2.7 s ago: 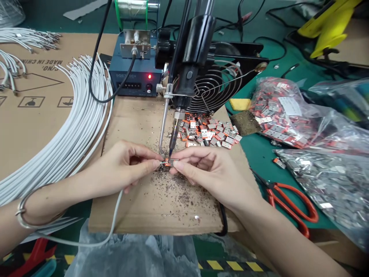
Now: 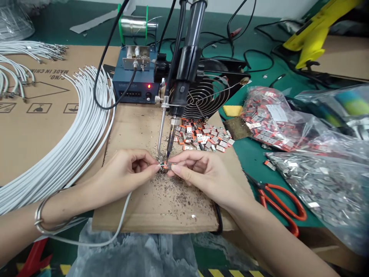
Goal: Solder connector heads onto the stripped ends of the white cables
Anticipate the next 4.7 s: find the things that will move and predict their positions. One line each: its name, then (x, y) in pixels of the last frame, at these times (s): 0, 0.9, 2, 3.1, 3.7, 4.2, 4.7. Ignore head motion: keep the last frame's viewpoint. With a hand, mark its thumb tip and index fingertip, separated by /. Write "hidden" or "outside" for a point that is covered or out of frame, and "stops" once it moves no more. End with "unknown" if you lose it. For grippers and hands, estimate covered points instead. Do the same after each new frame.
left hand: (160, 167)/(158, 173) (156, 168)/(161, 170) (157, 169)/(158, 172) (133, 250)/(133, 260) unknown

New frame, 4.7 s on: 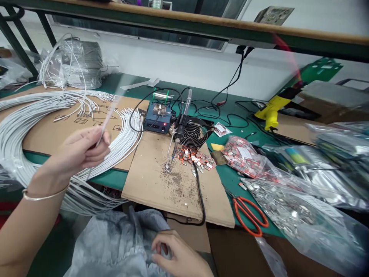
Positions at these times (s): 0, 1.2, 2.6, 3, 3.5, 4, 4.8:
white cable: (103, 132) (150, 233) (148, 229) (145, 236) (145, 232) (147, 226) (155, 218)
left hand: (106, 126)/(111, 142) (161, 234)/(156, 241) (155, 229)/(156, 237) (155, 223)/(152, 239) (153, 224)/(151, 240) (154, 214)/(156, 223) (161, 219)/(155, 227)
right hand: (155, 259)/(152, 252) (160, 227)/(162, 232) (158, 220)/(161, 230) (154, 223)/(157, 221) (154, 226)/(156, 237) (161, 208)/(163, 204) (159, 212)/(162, 219)

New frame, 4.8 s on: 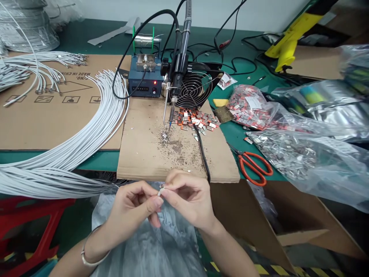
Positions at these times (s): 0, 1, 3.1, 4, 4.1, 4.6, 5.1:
white cable: (156, 198) (154, 195) (157, 197) (145, 207) (147, 199) (152, 204) (154, 206)
orange-handled scissors: (250, 164) (249, 166) (190, 220) (241, 227) (202, 217) (185, 225) (187, 230)
left hand: (163, 197)/(158, 205) (159, 192)/(162, 190) (160, 194)/(169, 187) (140, 205)/(149, 198) (148, 204)/(155, 198) (154, 201)/(160, 196) (157, 204)/(167, 198)
right hand: (160, 190)/(165, 198) (249, 169)/(256, 167) (187, 224)/(185, 214) (232, 209)/(215, 217) (198, 214)/(199, 219) (183, 224)/(185, 226) (180, 228)/(185, 232)

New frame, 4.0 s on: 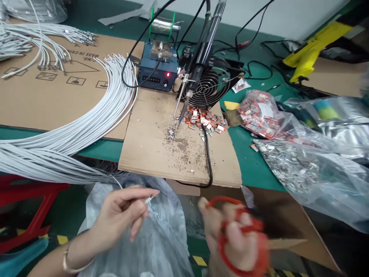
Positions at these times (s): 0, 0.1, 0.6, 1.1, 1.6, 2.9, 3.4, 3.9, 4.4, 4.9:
white cable: (145, 202) (148, 194) (153, 199) (155, 202) (157, 204) (161, 203) (153, 204) (158, 195) (162, 202) (163, 203)
orange-handled scissors: (239, 231) (200, 217) (183, 224) (185, 230) (185, 231) (189, 229) (181, 229) (194, 232) (195, 233) (193, 231)
left hand: (141, 200)/(150, 193) (148, 200)/(156, 194) (155, 197)/(162, 192) (158, 200)/(169, 195) (159, 202)/(171, 197) (163, 202)/(175, 197) (172, 207)/(146, 216) (163, 195)/(178, 195) (166, 201)/(181, 197) (167, 203)/(179, 197)
right hand: (233, 213)/(212, 218) (196, 213)/(195, 218) (179, 222)/(180, 224) (176, 226)/(181, 230) (174, 235)/(181, 231) (181, 228)/(181, 224) (173, 226)/(176, 228) (184, 228)/(187, 228) (190, 229)/(186, 225) (190, 228)/(183, 224)

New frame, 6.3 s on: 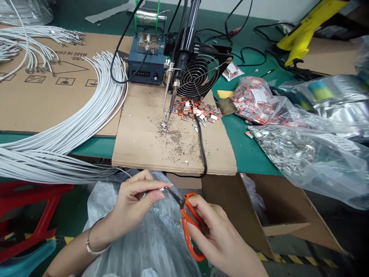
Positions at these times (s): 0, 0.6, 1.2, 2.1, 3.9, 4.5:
orange-handled scissors: (189, 218) (192, 220) (192, 218) (196, 213) hidden (191, 213)
left hand: (164, 190)/(173, 184) (165, 193)/(176, 184) (165, 193)/(178, 184) (180, 205)/(150, 203) (172, 190)/(147, 199) (161, 185)/(168, 180)
right hand: (190, 218)/(181, 209) (191, 219)/(186, 213) (195, 219)/(186, 209) (184, 207)/(187, 211) unknown

